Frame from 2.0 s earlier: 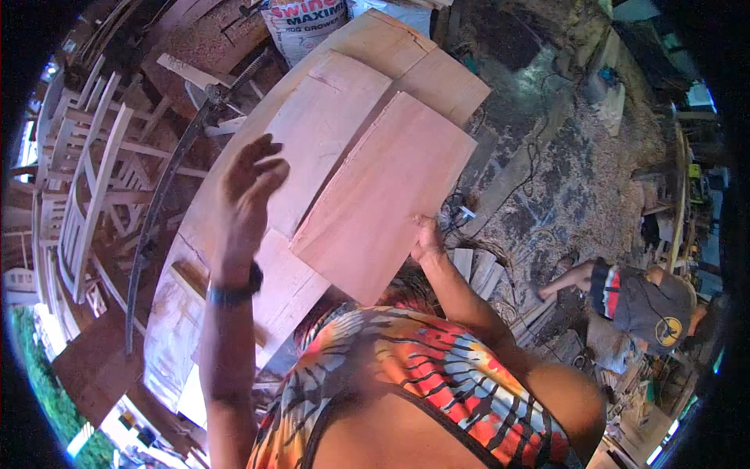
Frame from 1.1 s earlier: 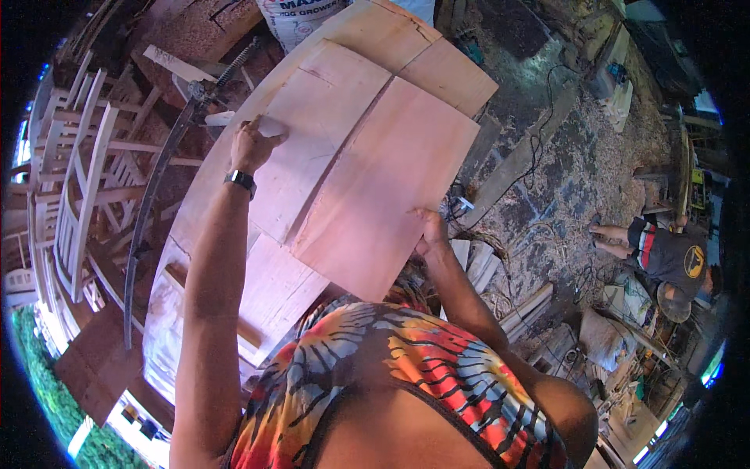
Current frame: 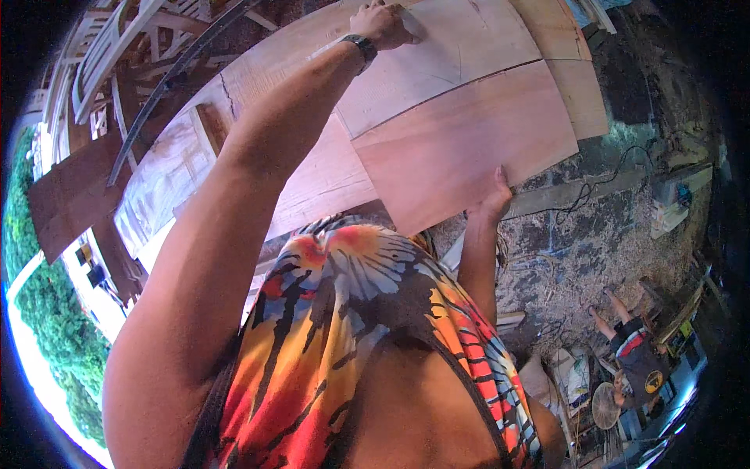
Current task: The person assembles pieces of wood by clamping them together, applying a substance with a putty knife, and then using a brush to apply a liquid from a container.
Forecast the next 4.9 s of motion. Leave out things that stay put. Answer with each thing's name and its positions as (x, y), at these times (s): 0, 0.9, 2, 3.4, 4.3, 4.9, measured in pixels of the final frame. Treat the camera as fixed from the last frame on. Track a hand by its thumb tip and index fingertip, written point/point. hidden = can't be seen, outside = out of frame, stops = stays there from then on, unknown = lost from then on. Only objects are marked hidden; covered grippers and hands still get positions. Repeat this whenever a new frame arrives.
pale wooden board: (434, 49) (439, 53) (433, 50) (417, 50) (414, 53) (426, 55)
long metal bar clamp: (170, 76) (170, 76) (170, 76) (170, 76) (170, 76) (200, 36)
left hand: (423, 43)/(403, 15) (434, 12)/(417, 11) (419, 11)/(409, 7) (359, 156)/(328, 136) (296, 116)/(262, 115) (164, 86)/(172, 86)
right hand: (499, 168)/(490, 157) (518, 177)/(511, 171) (520, 159)/(496, 143) (538, 67)/(538, 50) (473, 5)/outside outside

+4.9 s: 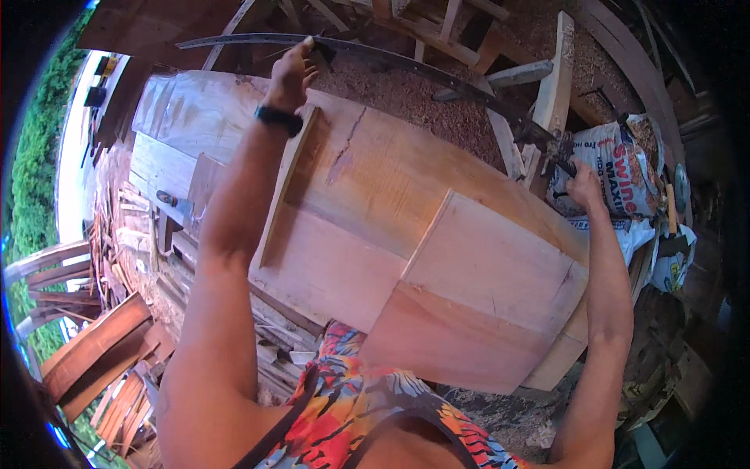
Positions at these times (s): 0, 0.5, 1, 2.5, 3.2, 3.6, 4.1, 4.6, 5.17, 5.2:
long metal bar clamp: (404, 64) (387, 59) (556, 269) (482, 335) (472, 312) (470, 278) (486, 323) (487, 316) (489, 307) (488, 302)
left hand: (316, 44)/(320, 49) (300, 30)/(303, 29) (325, 24)/(357, 18) (555, 206)/(541, 202) (541, 173)/(525, 155) (537, 177)/(529, 170) (546, 196)/(525, 173) (540, 203)/(524, 181) (536, 185)/(514, 163) (532, 170)/(511, 148)
right hand: (574, 182)/(573, 160) (585, 173)/(585, 152) (578, 391)/(591, 380) (399, 392)/(407, 394) (378, 388)/(385, 383) (369, 437)/(380, 429) (414, 411)/(415, 399) (412, 410)/(410, 395) (415, 408)/(413, 398) (417, 405)/(417, 394)

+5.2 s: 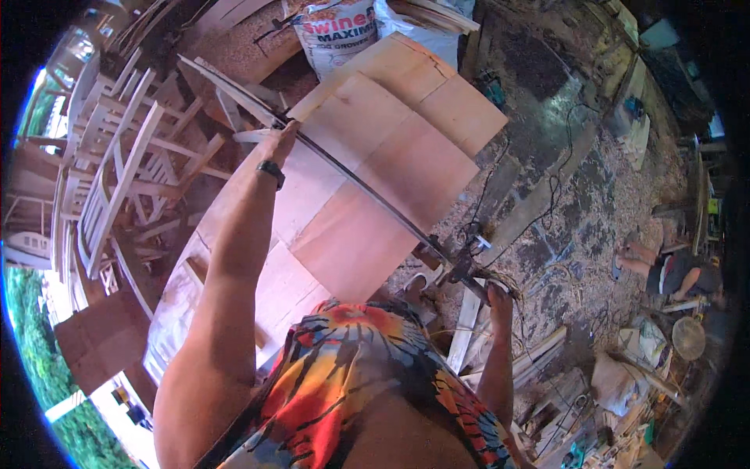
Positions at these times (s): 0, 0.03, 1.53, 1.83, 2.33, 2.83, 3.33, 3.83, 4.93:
long metal bar clamp: (355, 179) (345, 179) (362, 179) (358, 175) (364, 177) (374, 194) (365, 184) (367, 185) (378, 184)
left hand: (295, 121)/(288, 133) (282, 123)/(275, 133) (290, 169)/(276, 172) (294, 173)/(272, 166) (423, 234)/(418, 256) (444, 258)/(447, 250) (443, 257)/(447, 261) (449, 248)/(440, 254) (450, 250)/(444, 258)
right hand: (493, 287)/(486, 285) (487, 283)/(482, 279) (442, 280)/(456, 249) (442, 284)/(452, 262) (448, 280)/(460, 247) (482, 316)/(486, 283) (463, 310)/(466, 298) (469, 340)/(460, 333) (477, 321)/(458, 313)

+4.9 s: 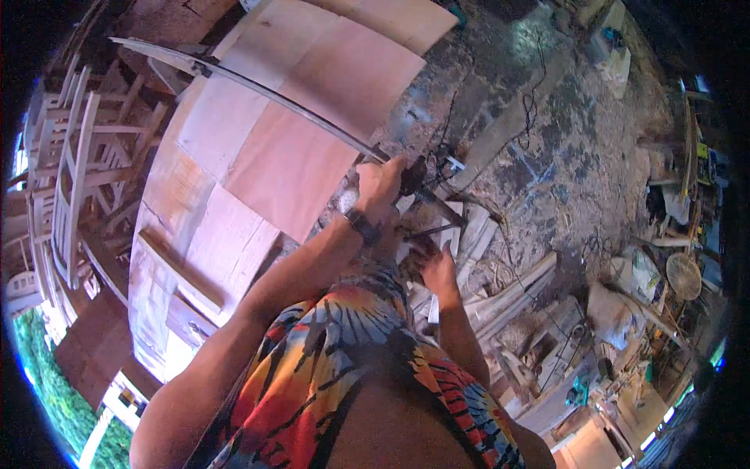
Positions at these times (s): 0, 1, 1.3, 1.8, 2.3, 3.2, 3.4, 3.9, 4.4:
reddish wooden board: (322, 127) (322, 127) (322, 127) (322, 127) (322, 127) (332, 138) (333, 140) (329, 141) (326, 132)
long metal bar clamp: (299, 109) (276, 111) (277, 122) (265, 97) (251, 100) stops
thin wooden strip: hidden hidden hidden hidden hidden outside outside outside (373, 19)
thin wooden strip: hidden hidden hidden hidden hidden hidden outside outside (377, 10)
left hand: (395, 161)/(391, 172) (387, 154)/(377, 161) (381, 158)/(364, 176) (394, 126)/(357, 122) (382, 64)/(359, 66) (383, 137)/(381, 131) (379, 133)/(373, 126) (385, 125)/(382, 119) (385, 111)/(383, 106)
right hand: (449, 239)/(426, 233) (506, 240)/(501, 232) (556, 193)/(557, 185) (458, 18)/(444, 5) outside outside outside outside (436, 37)/(421, 18)

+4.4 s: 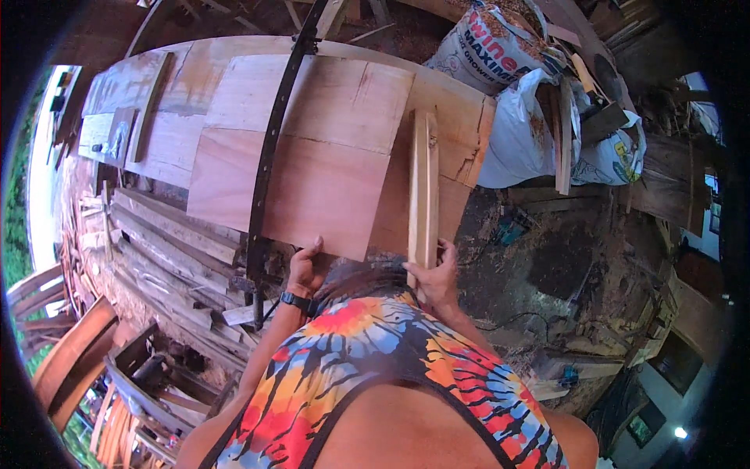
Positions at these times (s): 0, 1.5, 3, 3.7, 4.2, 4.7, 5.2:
reddish wooden board: (287, 190) (289, 186) (282, 185) (272, 183) stops
thin wooden strip: (418, 193) (402, 201) (173, 188) (196, 134) (205, 135) (205, 144) hidden
left hand: (317, 237)/(327, 230) (320, 232)/(327, 236) (183, 208)/(182, 217) (193, 174)/(185, 158) (195, 174)/(194, 158) (199, 157)/(203, 148) (203, 155)/(210, 141)
right hand: (409, 261)/(437, 238) (395, 223)/(390, 210) (381, 153)/(423, 131) (370, 155)/(413, 134) stops

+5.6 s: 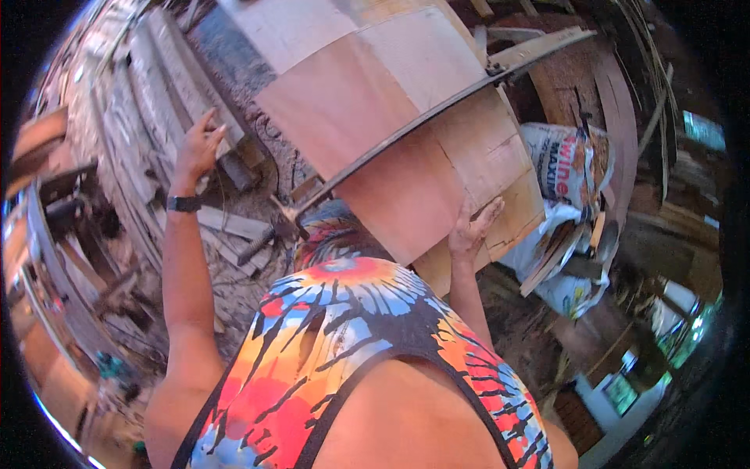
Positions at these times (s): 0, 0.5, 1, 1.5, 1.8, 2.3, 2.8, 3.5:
long metal bar clamp: (404, 129) (387, 104) (397, 99) (406, 114) (405, 109) (401, 107) (395, 114) (398, 106)
left hand: (224, 126)/(216, 111) (231, 240)/(260, 244) (212, 209)/(228, 202) (211, 266)/(223, 269) (268, 278)/(289, 287) (205, 223)/(235, 215) (230, 268)/(270, 285) (182, 209)/(205, 205)
right hand: (466, 198)/(501, 199) (314, 180)/(322, 145) (311, 157)/(328, 146) (320, 160)/(332, 155) (322, 160)/(331, 157) (330, 153)/(337, 149) (324, 157)/(332, 156) (323, 159)/(329, 155)

